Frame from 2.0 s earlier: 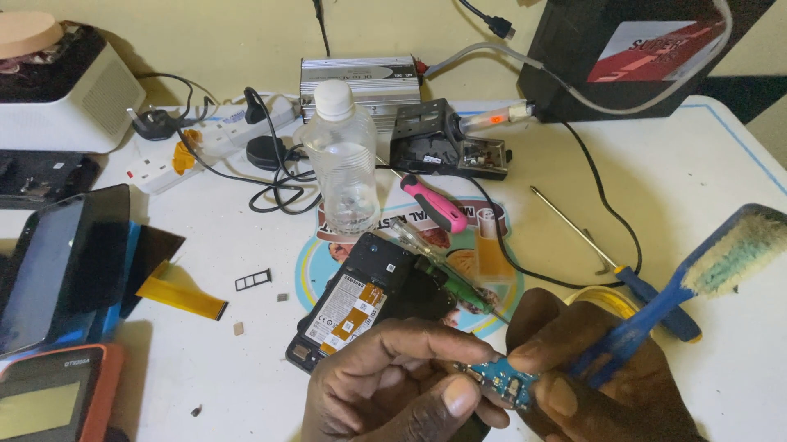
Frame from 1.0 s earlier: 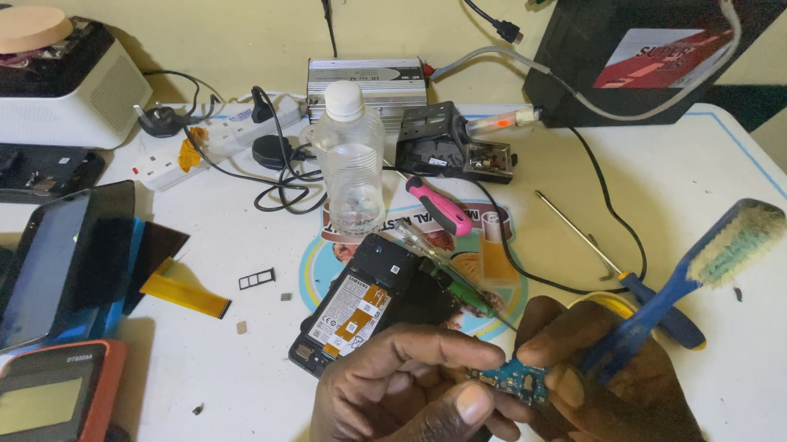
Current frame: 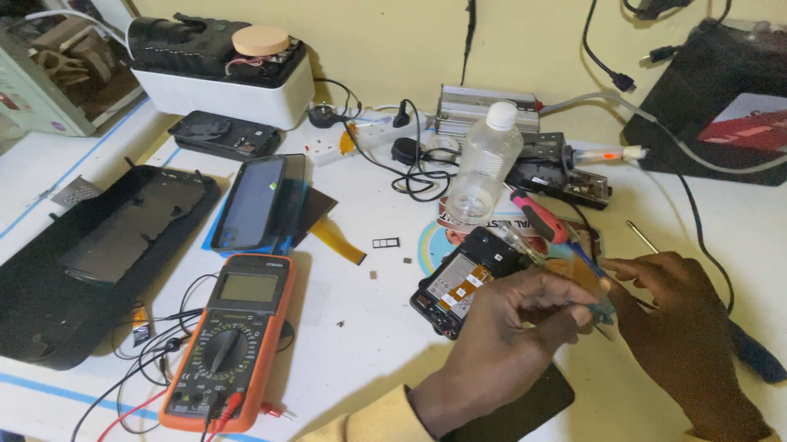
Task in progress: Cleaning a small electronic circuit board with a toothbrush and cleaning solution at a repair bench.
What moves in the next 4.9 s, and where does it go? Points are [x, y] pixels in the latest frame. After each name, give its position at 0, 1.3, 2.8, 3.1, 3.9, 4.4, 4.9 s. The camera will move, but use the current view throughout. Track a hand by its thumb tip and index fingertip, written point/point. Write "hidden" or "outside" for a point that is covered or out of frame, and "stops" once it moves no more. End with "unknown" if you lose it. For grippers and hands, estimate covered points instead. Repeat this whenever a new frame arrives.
small blue circuit board: [601, 312] [492, 203] [474, 193] [502, 212] [578, 269] [591, 284] [593, 287]
blue toothbrush: [583, 255] [603, 248] stops
thin metal needle: hidden hidden hidden hidden [613, 285] [598, 315] [594, 321]
left hand: [589, 311]/[594, 309] [484, 216]/[488, 199] [470, 210]/[465, 182] [501, 229]/[499, 197] [579, 284]/[573, 259] [584, 294]/[584, 271] [582, 293]/[583, 273]
right hand: [609, 285]/[602, 264] [540, 308]/[536, 315] [524, 314]/[516, 291] [567, 280]/[585, 263] [640, 297]/[649, 284] [686, 347]/[629, 318] [649, 357]/[608, 318]

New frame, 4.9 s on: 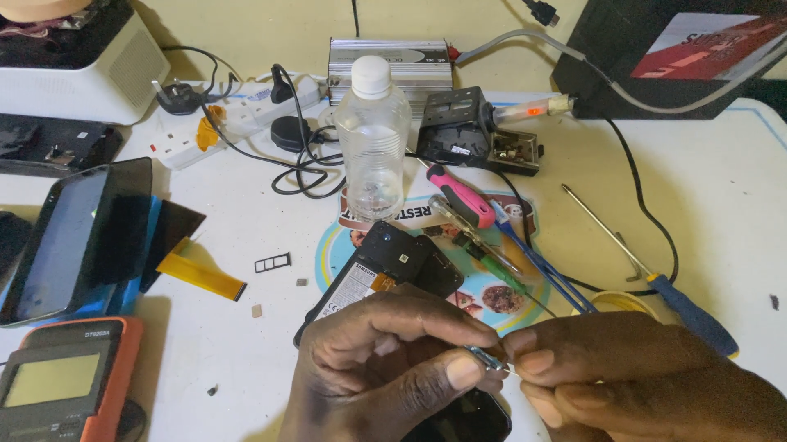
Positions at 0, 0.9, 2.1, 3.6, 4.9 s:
small blue circuit board: [488, 359] [486, 362] [489, 355] [495, 363] [503, 378]
thin metal needle: [512, 367] [511, 370] [537, 342] [534, 379] [535, 373]
left hand: [472, 372]/[473, 335] [473, 375]/[474, 335] [473, 369]/[478, 316] [492, 380]/[498, 352] [490, 379]/[492, 354]
right hand: [585, 422]/[530, 358] [580, 431]/[528, 372] [578, 397]/[567, 343] [595, 389]/[515, 352] [583, 391]/[518, 367]

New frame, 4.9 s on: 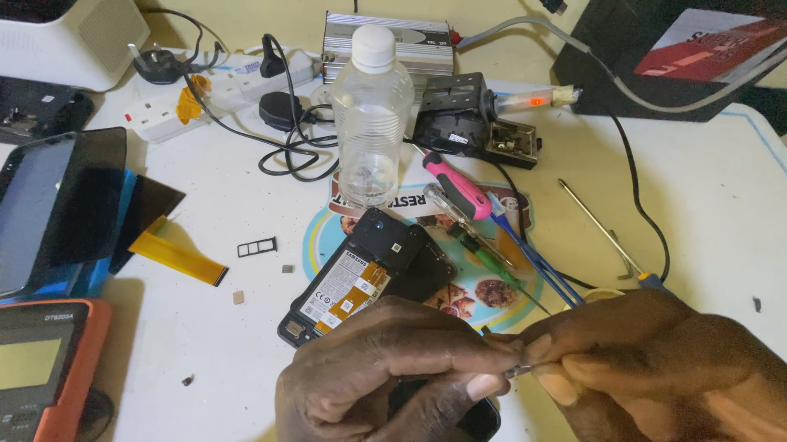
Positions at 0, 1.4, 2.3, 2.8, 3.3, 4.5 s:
small blue circuit board: [516, 370] [506, 366] [499, 367] [499, 360] [493, 355] [488, 344]
thin metal needle: [541, 365] [528, 372] [519, 373] [519, 365] [514, 364] [517, 325]
left hand: [501, 371]/[504, 344] [482, 369]/[481, 346] [478, 376]/[484, 346] [478, 367]/[482, 336] [478, 361]/[482, 333] [474, 359]/[492, 299]
right hand: [592, 385]/[522, 359] outside/[599, 377] [593, 406]/[547, 370] [578, 402]/[527, 350] [551, 376]/[509, 363] [553, 353]/[555, 329]

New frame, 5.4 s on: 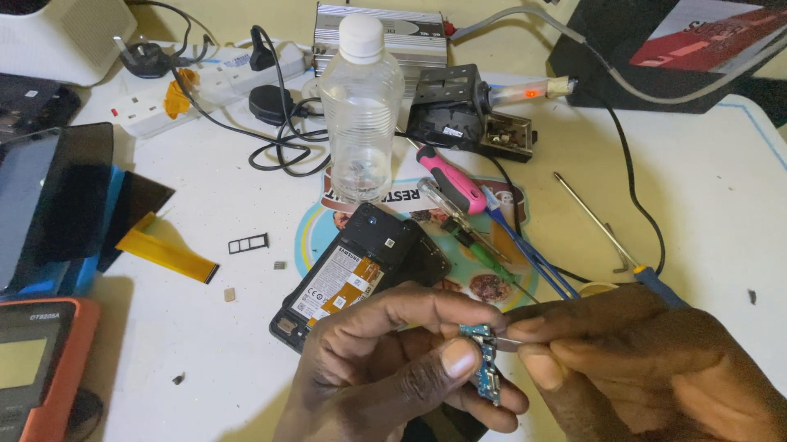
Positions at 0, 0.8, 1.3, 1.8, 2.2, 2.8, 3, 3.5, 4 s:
small blue circuit board: [486, 360] [466, 324] [478, 327] [492, 333] [489, 338] stops
thin metal needle: [508, 341] [534, 314] [513, 323] [519, 334] [513, 340] [505, 349] [505, 353] [502, 352] [506, 357]
left hand: [465, 367]/[487, 319] [479, 376]/[479, 281] [479, 374]/[502, 283] [484, 372]/[514, 282] [485, 377]/[521, 288] [479, 374]/[520, 298] [481, 377]/[512, 299] stops
right hand: [541, 354]/[540, 355] [565, 327]/[581, 312] [542, 331]/[565, 312] [550, 354]/[549, 327] [545, 420]/[543, 354] [571, 425]/[544, 370] [572, 420]/[541, 367] [547, 386]/[526, 355] [555, 380]/[526, 351]

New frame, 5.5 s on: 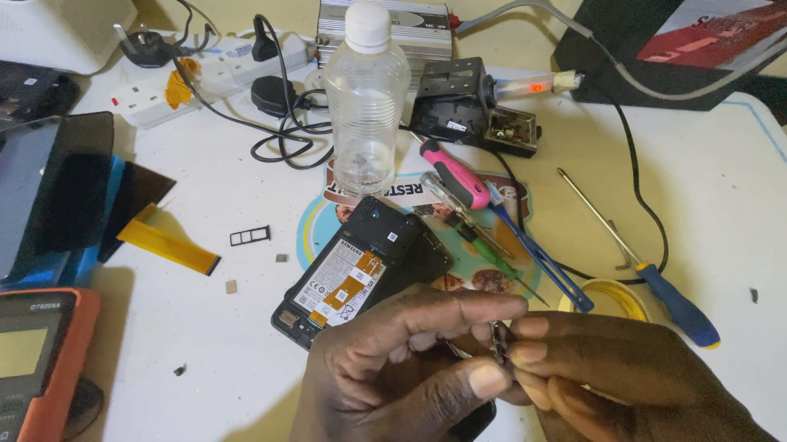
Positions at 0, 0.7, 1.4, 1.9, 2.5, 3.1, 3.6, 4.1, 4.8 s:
small blue circuit board: [499, 341] [483, 348] [493, 344] [487, 334] [505, 355] hidden hidden hidden [475, 329]
thin metal needle: hidden hidden [518, 340] [507, 331] hidden hidden hidden hidden [554, 330]
left hand: [499, 380]/[512, 301] [494, 382]/[482, 309] [473, 348]/[482, 304] [460, 340]/[470, 305] [466, 350]/[499, 339] [471, 365]/[508, 360] [487, 363]/[508, 361] [478, 362]/[491, 355] [480, 334]/[461, 317]
right hand: [558, 395]/[526, 344] [556, 409]/[545, 369] [531, 387]/[550, 371] [521, 364]/[512, 322] [565, 378]/[584, 357] [565, 384]/[561, 356] [566, 397]/[544, 368] [503, 346]/[471, 303] [518, 353]/[569, 294]

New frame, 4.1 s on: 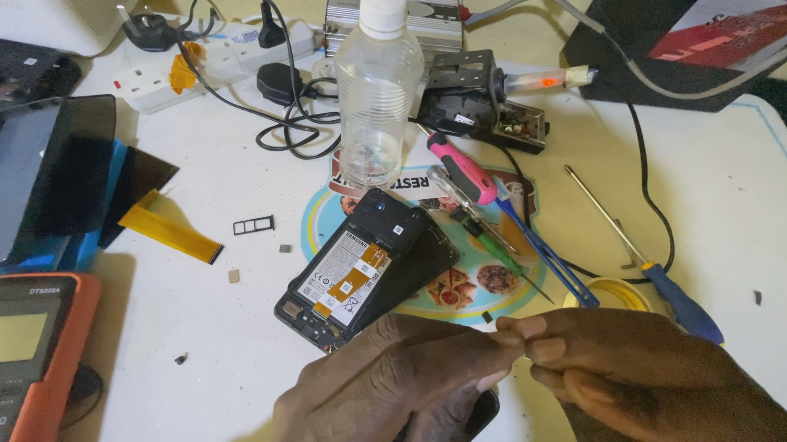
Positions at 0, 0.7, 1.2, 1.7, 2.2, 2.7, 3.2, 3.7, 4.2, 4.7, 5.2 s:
small blue circuit board: hidden [493, 328] [483, 322] [487, 322] [485, 307] [497, 325] [505, 330] [507, 331] [504, 327] [501, 325] [500, 321]
thin metal needle: hidden [571, 331] [513, 323] [536, 326] [520, 310] [524, 327] [517, 343] [506, 351] [498, 343] [520, 332] [512, 315]
left hand: [499, 363]/[512, 356] [497, 334]/[480, 316] [496, 330]/[472, 329] [494, 332]/[470, 328] [497, 331]/[474, 303] [491, 327]/[502, 290] [491, 336]/[509, 299] [493, 337]/[510, 301] [490, 336]/[505, 298] [489, 333]/[504, 292] [490, 327]/[501, 283]
right hand: [515, 346]/[483, 301] [534, 353]/[588, 295] [515, 337]/[560, 352] [539, 325]/[561, 332] [533, 320]/[553, 314] [536, 338]/[572, 345] [545, 383]/[565, 367] [554, 381]/[517, 359] [557, 425]/[524, 371] [539, 357]/[563, 353] [531, 372]/[534, 349]

